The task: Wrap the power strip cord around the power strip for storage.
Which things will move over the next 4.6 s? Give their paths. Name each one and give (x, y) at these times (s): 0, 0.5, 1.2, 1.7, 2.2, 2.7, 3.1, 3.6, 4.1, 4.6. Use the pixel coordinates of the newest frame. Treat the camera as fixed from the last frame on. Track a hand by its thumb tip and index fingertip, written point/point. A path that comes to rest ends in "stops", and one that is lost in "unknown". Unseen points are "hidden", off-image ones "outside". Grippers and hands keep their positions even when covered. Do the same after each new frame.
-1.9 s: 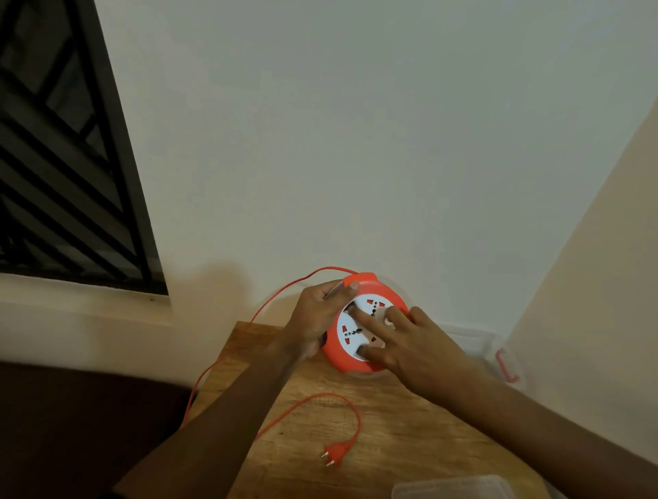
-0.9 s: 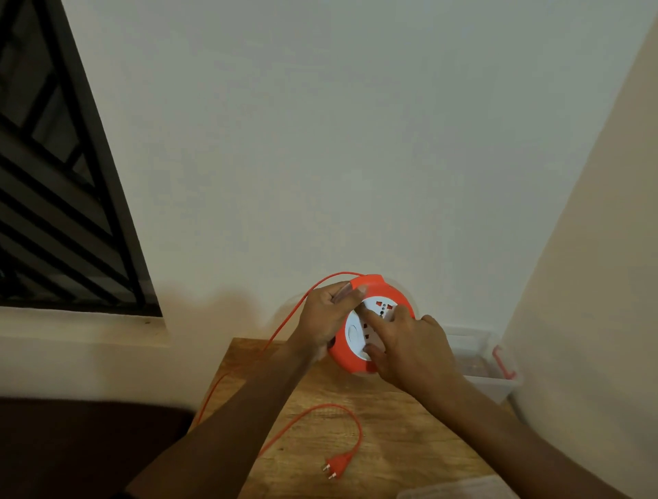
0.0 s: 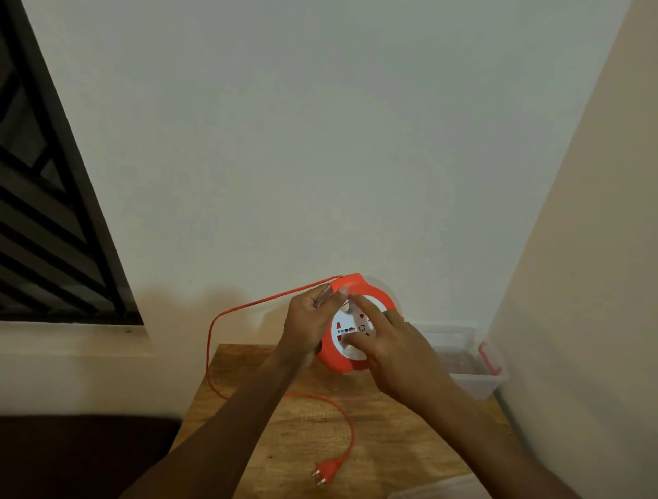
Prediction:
red and white round power strip reel: (357, 324) (352, 322) (361, 317) (359, 309) (353, 316) (360, 325) (354, 330) (348, 317) (348, 324) (344, 327)
right hand: (365, 363)/(346, 338) (358, 355)/(339, 330) (345, 332)/(348, 288) (349, 326)/(357, 294) (370, 343)/(346, 332) (365, 355)/(344, 351) (373, 355)/(355, 343) (359, 352)/(333, 322) (358, 356)/(338, 342) (359, 353)/(342, 317)

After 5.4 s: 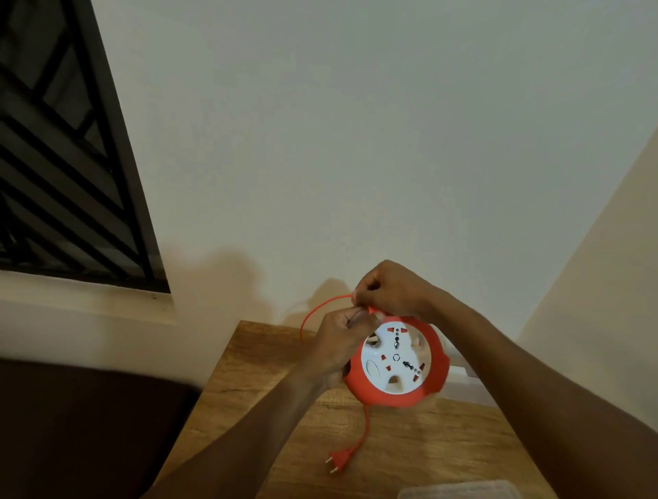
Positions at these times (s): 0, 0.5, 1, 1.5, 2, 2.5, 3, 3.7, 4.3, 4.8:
red and white round power strip reel: (396, 358) (427, 359) (369, 332) (381, 326) (382, 304) (383, 312) (383, 321) (382, 305) (386, 299) (389, 302)
right hand: (361, 295)/(357, 308) (258, 289)/(256, 297) (382, 346)/(370, 334) (400, 350)/(366, 327) (366, 310)/(375, 269) (391, 339)/(368, 318) (409, 356)/(382, 343) (385, 329)/(363, 286) (380, 313)/(390, 275) (387, 333)/(374, 284)

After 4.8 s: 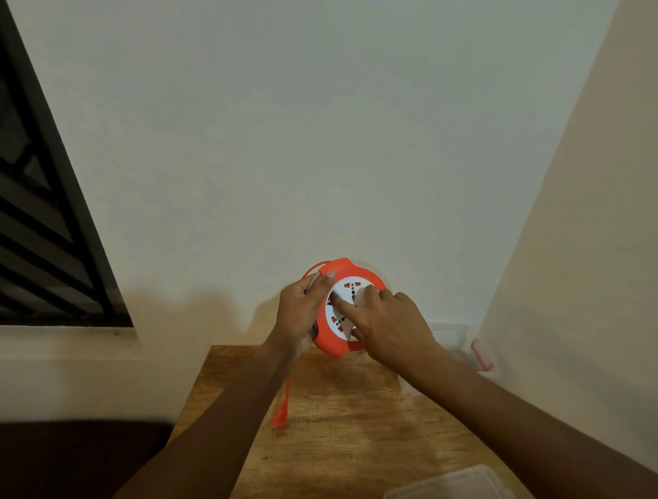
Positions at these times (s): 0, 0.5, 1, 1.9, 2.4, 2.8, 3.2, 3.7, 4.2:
red and white round power strip reel: (351, 307) (353, 297) (346, 302) (332, 319) (319, 325) (324, 298) (338, 299) (345, 306) (343, 312)
left hand: (330, 274)/(332, 273) (336, 269)/(327, 265) (321, 271)/(325, 272) (334, 275)/(336, 286) (322, 276)/(327, 291) (302, 266)/(302, 266) (318, 273)/(320, 275) (317, 279)/(319, 275) (321, 281)/(326, 279)
right hand: (352, 336)/(335, 291) (338, 294)/(355, 272) (350, 328)/(339, 306) (353, 333)/(333, 332) (345, 345)/(312, 331) (316, 322)/(311, 275) (325, 300)/(340, 277) (330, 317)/(348, 282) (347, 359)/(339, 301)

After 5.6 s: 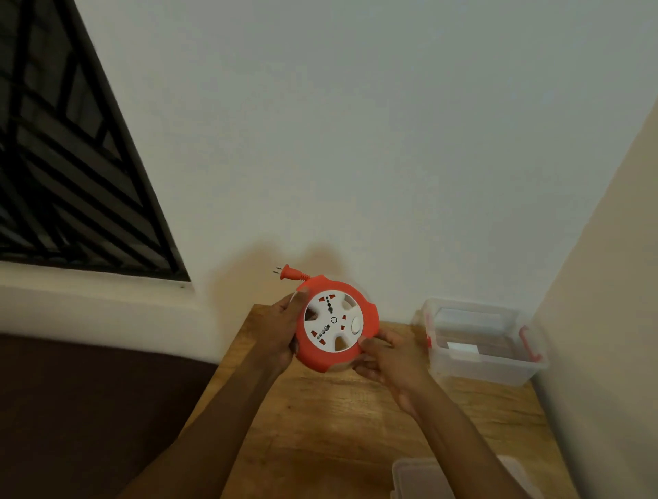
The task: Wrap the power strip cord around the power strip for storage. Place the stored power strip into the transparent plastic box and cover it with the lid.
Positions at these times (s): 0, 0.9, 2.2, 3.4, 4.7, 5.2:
red and white round power strip reel: (334, 322) (266, 353) (260, 355) stops
transparent plastic box with red latches: (481, 343) (481, 343) (481, 343) (443, 333) (348, 356) (355, 352)
transparent plastic lid: (458, 480) (458, 480) (458, 480) (450, 430) (334, 457) (347, 444)
left hand: (306, 292)/(316, 295) (254, 353)/(253, 343) (382, 324)/(380, 316) (401, 339)/(395, 334) (302, 367)/(300, 358) (311, 365)/(308, 359)
right hand: (360, 341)/(360, 333) (292, 357)/(291, 349) (479, 411)/(486, 403) (520, 450)/(513, 447) (401, 446)/(398, 452) (413, 444)/(402, 439)

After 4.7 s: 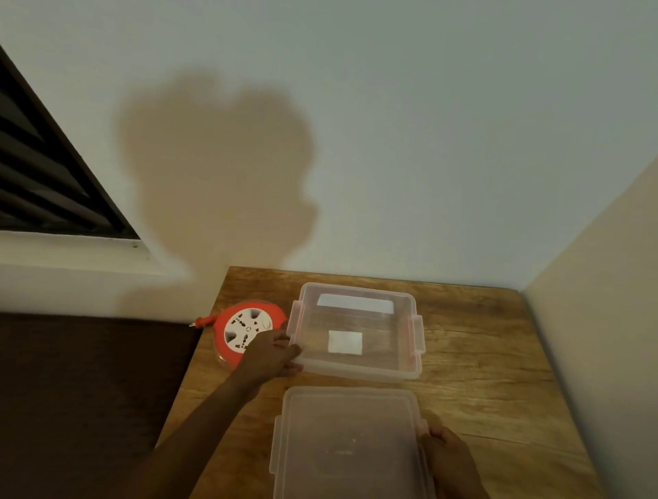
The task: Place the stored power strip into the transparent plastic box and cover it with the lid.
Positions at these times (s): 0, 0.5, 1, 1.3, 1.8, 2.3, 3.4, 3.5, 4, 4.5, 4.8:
red and white round power strip reel: (249, 331) (249, 331) (249, 331) (249, 331) (249, 331) (247, 333) (354, 285) (366, 286) (370, 317) stops
transparent plastic box with red latches: (356, 331) (364, 326) (366, 315) stops
transparent plastic lid: (351, 448) (362, 429) (370, 414) (368, 417) (368, 392) stops
left hand: (302, 347)/(298, 336) (313, 343)/(307, 334) (318, 329)/(312, 321) (306, 322)/(303, 317) (224, 314)/(222, 308) (225, 317)/(217, 319) (341, 289)/(316, 247) (352, 294)/(329, 252) (358, 321)/(352, 292) (355, 322)/(346, 296) (355, 311)/(347, 286)
right hand: (418, 423)/(415, 429) (430, 419)/(419, 416) (437, 404)/(432, 406) (432, 400)/(431, 409) (297, 387)/(296, 370) (255, 347)/(269, 333) (372, 288)/(388, 273) (383, 290)/(398, 275) (388, 317)/(397, 302) (383, 314)/(394, 292) (381, 309)/(393, 287)

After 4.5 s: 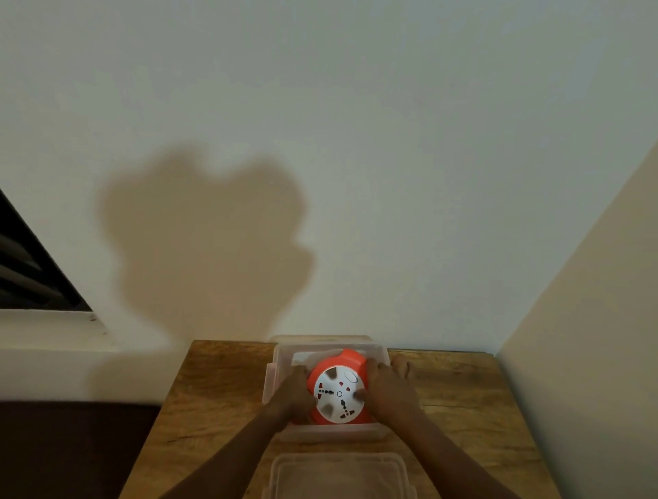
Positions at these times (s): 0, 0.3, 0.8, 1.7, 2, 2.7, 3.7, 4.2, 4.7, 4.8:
transparent plastic lid: (339, 478) (339, 478) (339, 478) (338, 455) (333, 367) (332, 368) (330, 386) stops
left hand: (324, 401)/(315, 370) (323, 389)/(316, 359) (264, 439)/(255, 427) (262, 420)/(260, 399) (253, 333)/(270, 344) (278, 384)/(266, 352) (274, 388)/(269, 368) (272, 394)/(269, 382) (272, 393)/(277, 393) (272, 392)/(280, 392)
right hand: (353, 390)/(364, 364) (350, 386)/(363, 359) (414, 464)/(418, 446) (416, 436)/(410, 430) (411, 343)/(405, 339) (394, 364)/(403, 343) (390, 380)/(386, 367) (393, 391)/(387, 384) (395, 387)/(402, 377) (395, 388)/(401, 377)

